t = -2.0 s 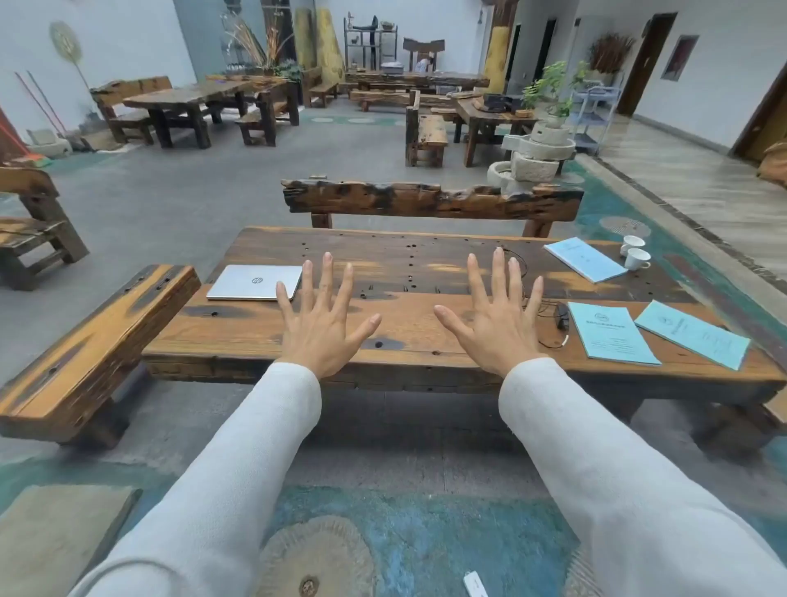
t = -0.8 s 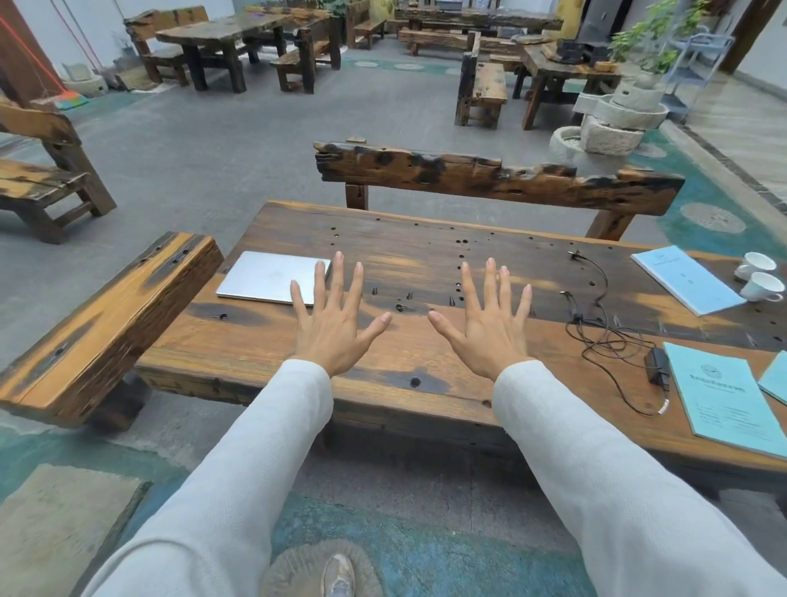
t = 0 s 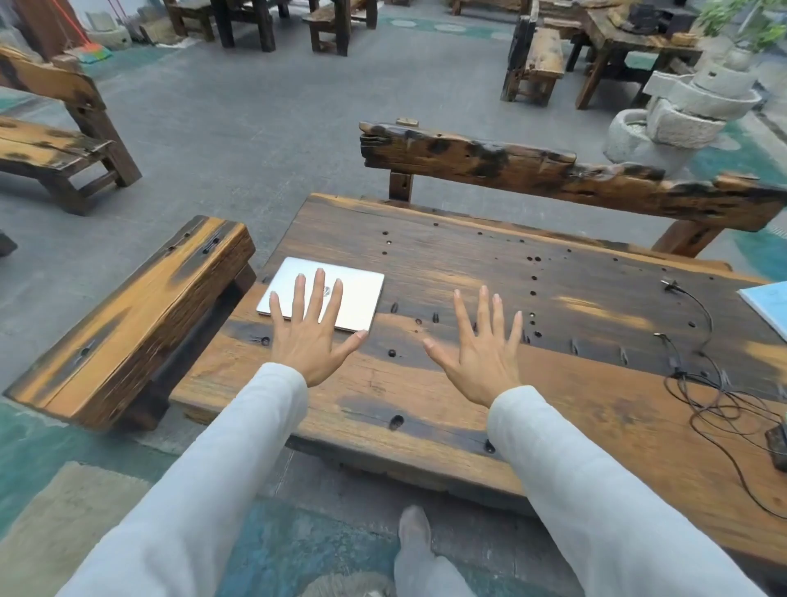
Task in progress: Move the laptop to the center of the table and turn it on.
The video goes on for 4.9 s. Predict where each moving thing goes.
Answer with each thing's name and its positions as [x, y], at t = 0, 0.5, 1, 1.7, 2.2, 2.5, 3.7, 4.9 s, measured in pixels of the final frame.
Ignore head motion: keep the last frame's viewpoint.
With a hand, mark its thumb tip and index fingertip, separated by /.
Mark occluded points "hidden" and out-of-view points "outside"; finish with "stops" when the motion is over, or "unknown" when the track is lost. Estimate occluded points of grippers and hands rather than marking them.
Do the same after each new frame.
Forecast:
silver HP laptop: [323, 293] [323, 293] [323, 293] [323, 293] [323, 292] [324, 293] [321, 281] [442, 339]
left hand: [362, 329]/[335, 280] [332, 279]/[301, 250] [311, 263]/[286, 243] [264, 265]/[267, 270] [281, 282]/[274, 267] [287, 278]/[273, 270] [276, 255]/[275, 269] [393, 303]/[385, 297]
right hand: [430, 337]/[460, 292] [401, 275]/[421, 243] [375, 260]/[395, 236] [353, 273]/[376, 266] [354, 293]/[381, 288] [357, 288]/[383, 293] [372, 263]/[369, 277] [499, 357]/[504, 362]

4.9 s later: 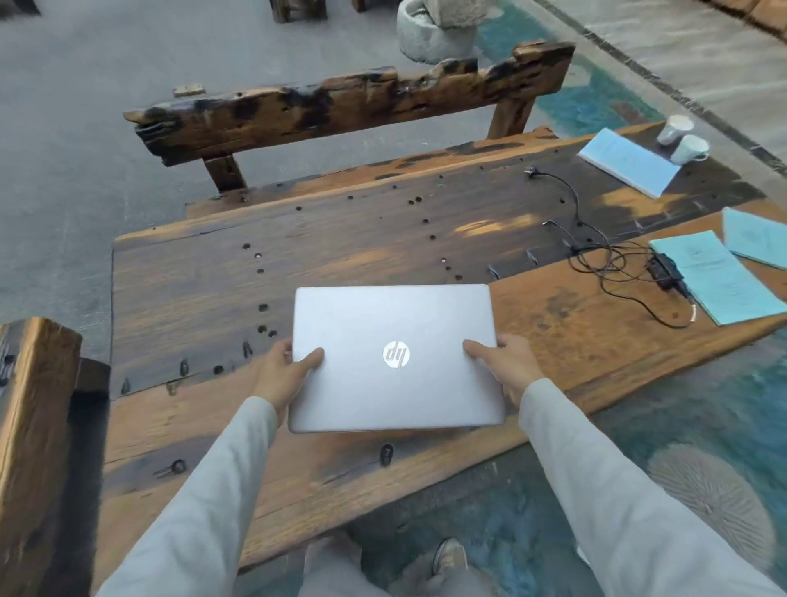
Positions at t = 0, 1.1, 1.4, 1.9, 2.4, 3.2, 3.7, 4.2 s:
silver HP laptop: [396, 356] [561, 332] [558, 302] [538, 274] [520, 283] [493, 280] [500, 267] [500, 267]
left hand: [321, 350]/[305, 344] [522, 317]/[491, 306] [522, 285]/[490, 279] [505, 267]/[474, 270] [492, 273]/[470, 282] [467, 271]/[457, 276] [472, 262]/[467, 267] [464, 262]/[466, 263]
right hand: [465, 345]/[470, 346] [646, 333]/[653, 331] [636, 292]/[642, 288] [602, 251]/[608, 245] [576, 259]/[574, 254] [541, 257]/[538, 251] [541, 248]/[548, 239] [542, 248]/[545, 235]

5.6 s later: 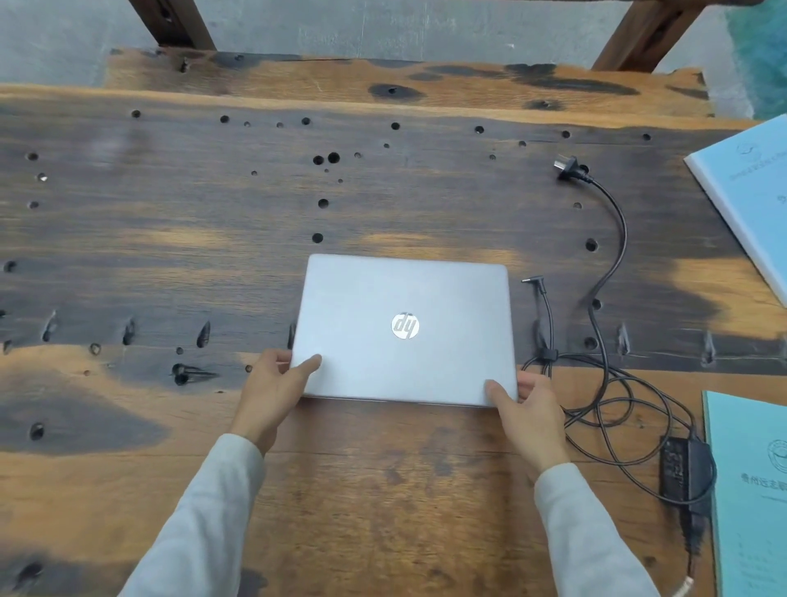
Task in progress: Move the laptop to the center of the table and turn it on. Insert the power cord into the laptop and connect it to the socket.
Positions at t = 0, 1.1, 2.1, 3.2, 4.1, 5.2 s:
silver HP laptop: [405, 327] [406, 327] [407, 325] [401, 284] [403, 273] [398, 267]
left hand: [317, 352]/[299, 356] [313, 373]/[284, 362] [405, 427]/[387, 376] [404, 427]/[384, 376] [405, 428]/[386, 376] [466, 400]/[441, 331]
right hand: [490, 379]/[509, 375] [473, 418]/[492, 397] [456, 395]/[456, 391] [480, 157]/[481, 178] [484, 123]/[490, 161] [561, 287]/[562, 277]

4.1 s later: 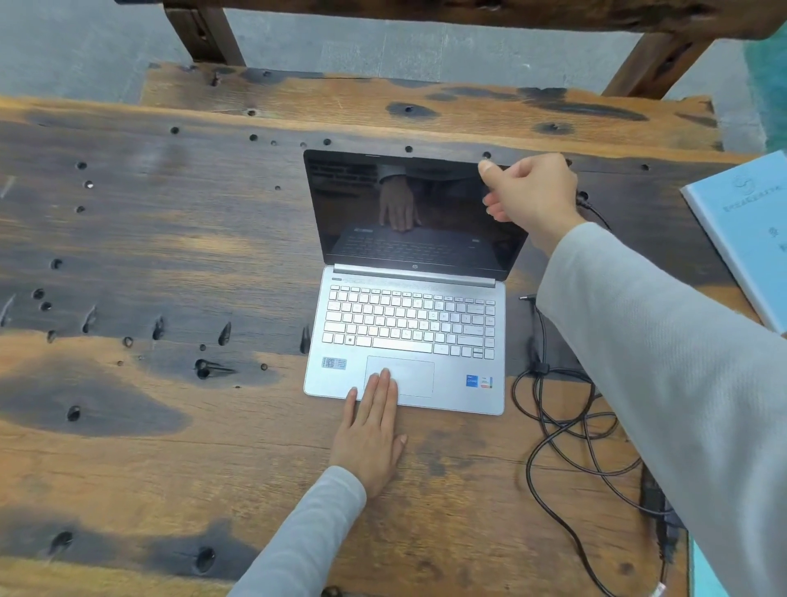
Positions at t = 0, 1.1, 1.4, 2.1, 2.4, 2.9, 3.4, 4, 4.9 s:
black power cord with adapter: [572, 418] [572, 418] [572, 418] [575, 390] [575, 398] [617, 391] [623, 398] [619, 397] [615, 394]
left hand: [404, 428]/[389, 380] [461, 406]/[440, 341] [495, 382]/[480, 309] [519, 342]/[499, 292] [515, 331]/[501, 295] [514, 326]/[505, 290] stops
right hand: [485, 159]/[490, 192] [553, 306]/[555, 297] [550, 312]/[554, 301] [536, 297]/[540, 298] [529, 303]/[523, 301] [524, 304]/[522, 304] [518, 305]/[518, 306] [520, 305]/[519, 310] [523, 296]/[521, 300]

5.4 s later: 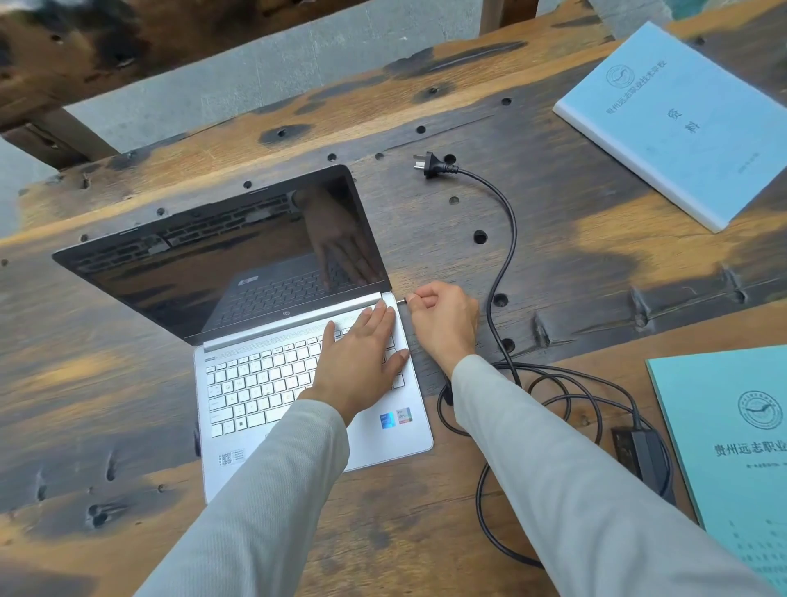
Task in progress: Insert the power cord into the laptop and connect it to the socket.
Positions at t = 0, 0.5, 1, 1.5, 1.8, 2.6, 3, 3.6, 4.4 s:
black power cord with adapter: [531, 388] [530, 384] [530, 385] [532, 387] [530, 388] [497, 421] [517, 402] [499, 444] outside
left hand: [404, 344]/[390, 305] [404, 346]/[390, 304] [406, 345]/[390, 304] [407, 345]/[390, 304] [405, 343]/[391, 303] [407, 343]/[390, 304] [411, 345]/[392, 305] [442, 338]/[458, 360] [430, 493]/[448, 478]
right hand: [412, 295]/[414, 298] [409, 299]/[412, 304] [407, 299]/[411, 310] [408, 304]/[405, 310] [406, 305]/[405, 313] [446, 258]/[440, 258] [495, 255]/[502, 267] [453, 331]/[452, 318] outside

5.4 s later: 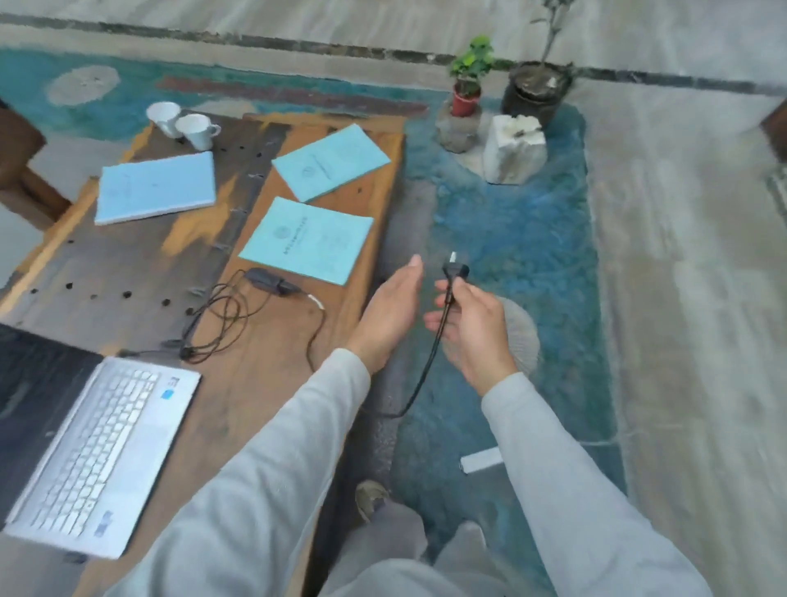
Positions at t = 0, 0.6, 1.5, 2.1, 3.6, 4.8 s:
black power cord with adapter: [412, 388] [502, 496] [481, 497] [483, 466] [486, 450] [559, 428]
white power strip: [482, 460] [482, 460] [482, 460] [492, 455] [506, 364] [600, 344]
left hand: [422, 255]/[431, 267] [541, 410]/[518, 386] [514, 438]/[504, 424] [487, 455]/[485, 442] [497, 370]/[485, 355] [581, 337]/[578, 328]
right hand: [454, 283]/[434, 289] [578, 435]/[571, 451] [525, 458]/[517, 463] [499, 453]/[492, 452] [517, 395]/[507, 403] [606, 361]/[601, 365]

